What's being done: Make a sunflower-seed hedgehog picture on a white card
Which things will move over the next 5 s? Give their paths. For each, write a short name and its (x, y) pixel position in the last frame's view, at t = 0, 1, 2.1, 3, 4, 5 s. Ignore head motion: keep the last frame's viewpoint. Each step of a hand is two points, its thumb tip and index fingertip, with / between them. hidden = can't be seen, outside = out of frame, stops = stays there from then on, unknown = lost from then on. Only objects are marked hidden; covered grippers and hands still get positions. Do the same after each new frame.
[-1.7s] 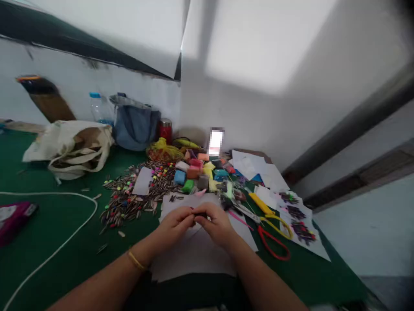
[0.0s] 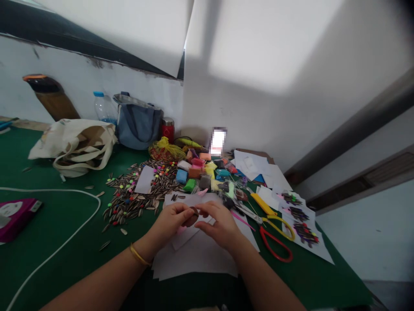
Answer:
small black clay piece: (197, 211) (216, 198) (192, 207) hidden hidden hidden
left hand: (196, 210)/(192, 218) (184, 197)/(182, 197) (195, 211)/(188, 211) (193, 206)/(192, 201) (198, 212)/(199, 215) (195, 207)/(192, 218)
right hand: (194, 223)/(193, 208) (221, 198)/(218, 198) (198, 215)/(190, 211) (219, 213)/(216, 212) (199, 210)/(198, 212) (203, 209)/(203, 213)

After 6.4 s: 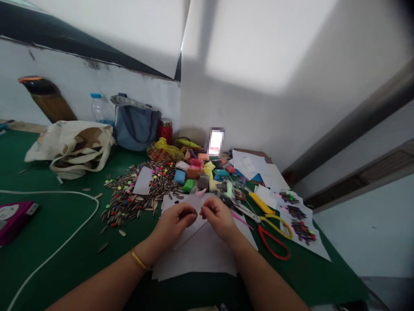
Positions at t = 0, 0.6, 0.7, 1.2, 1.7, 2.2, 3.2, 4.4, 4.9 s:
white card with clay hedgehog: (188, 221) (188, 221) (188, 221) (188, 220) (193, 229) (190, 224) stops
small black clay piece: (200, 214) hidden hidden hidden hidden hidden hidden (191, 204) hidden
left hand: (193, 215)/(196, 214) (188, 205)/(189, 208) (188, 206)/(187, 209) (184, 204)/(184, 205) (185, 210)/(184, 214) (188, 210)/(190, 213) stops
right hand: (203, 209)/(204, 210) (208, 206)/(207, 209) (208, 205)/(207, 208) (203, 209)/(203, 211) (199, 207)/(198, 207) (208, 204)/(204, 203) (202, 204)/(201, 195) (195, 204)/(190, 203) (205, 207)/(200, 204)

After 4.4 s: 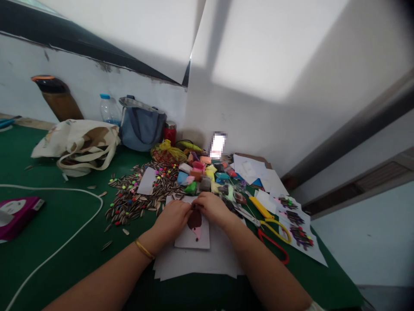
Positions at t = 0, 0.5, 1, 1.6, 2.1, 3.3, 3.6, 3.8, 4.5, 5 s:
small black clay piece: (193, 206) hidden hidden (203, 204) hidden hidden hidden hidden hidden (202, 212)
right hand: (198, 205)/(192, 205) (207, 209)/(202, 206) (209, 210)/(202, 206) (213, 211)/(204, 203) (207, 204)/(202, 196) (209, 212)/(202, 207) (211, 216)/(203, 206) (210, 216)/(203, 209) (207, 210)/(205, 210) (205, 213)/(203, 213)

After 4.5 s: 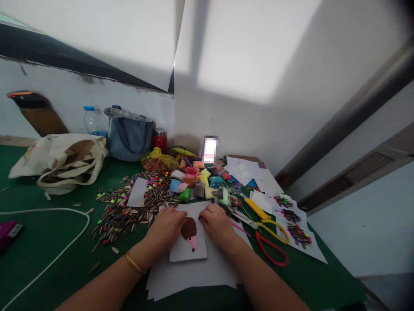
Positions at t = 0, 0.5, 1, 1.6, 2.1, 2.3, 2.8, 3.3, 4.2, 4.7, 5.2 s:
right hand: (202, 218)/(200, 218) (200, 221)/(199, 222) (199, 220)/(198, 222) (199, 222)/(198, 222) (205, 221)/(198, 218) (206, 225)/(198, 220) (208, 230)/(197, 218) (207, 230)/(197, 218) (206, 230)/(195, 221) (208, 229)/(198, 222) (208, 228)/(196, 217)

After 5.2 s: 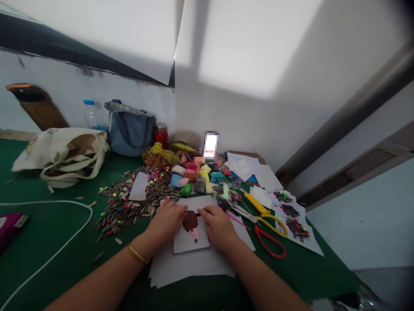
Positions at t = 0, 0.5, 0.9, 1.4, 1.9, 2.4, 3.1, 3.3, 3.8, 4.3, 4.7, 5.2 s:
left hand: (186, 212)/(188, 212) (186, 213)/(187, 213) (185, 212)/(188, 213) (186, 212)/(188, 213) (185, 212)/(188, 213) (185, 212)/(188, 213) (198, 224)/(194, 227) (191, 214)/(192, 222) (185, 215)/(191, 209) (185, 216)/(188, 213) stops
right hand: (208, 221)/(196, 210) (208, 221)/(197, 211) (208, 221)/(196, 211) (206, 221)/(195, 212) (204, 222)/(194, 214) (207, 219)/(197, 213) (195, 226)/(194, 224) (204, 216)/(202, 217) (206, 216)/(204, 218) (209, 218)/(205, 217) (210, 221)/(206, 219) (209, 218)/(206, 218)

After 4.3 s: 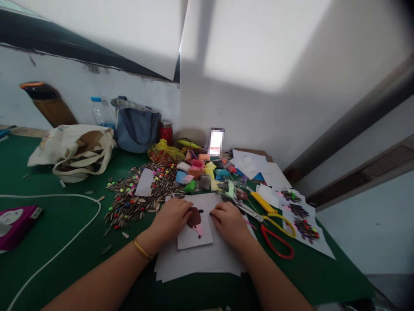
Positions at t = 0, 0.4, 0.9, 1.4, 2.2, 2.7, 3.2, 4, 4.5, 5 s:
small black clay piece: (211, 215) (211, 215) hidden hidden (201, 216) stops
right hand: (214, 215)/(210, 214) (214, 218)/(210, 216) (214, 215)/(211, 215) (213, 212)/(211, 214) (204, 216)/(203, 218) (209, 218)/(203, 215) (206, 222)/(200, 220) (211, 221)/(203, 216) (208, 224)/(199, 218) (209, 222)/(201, 220)

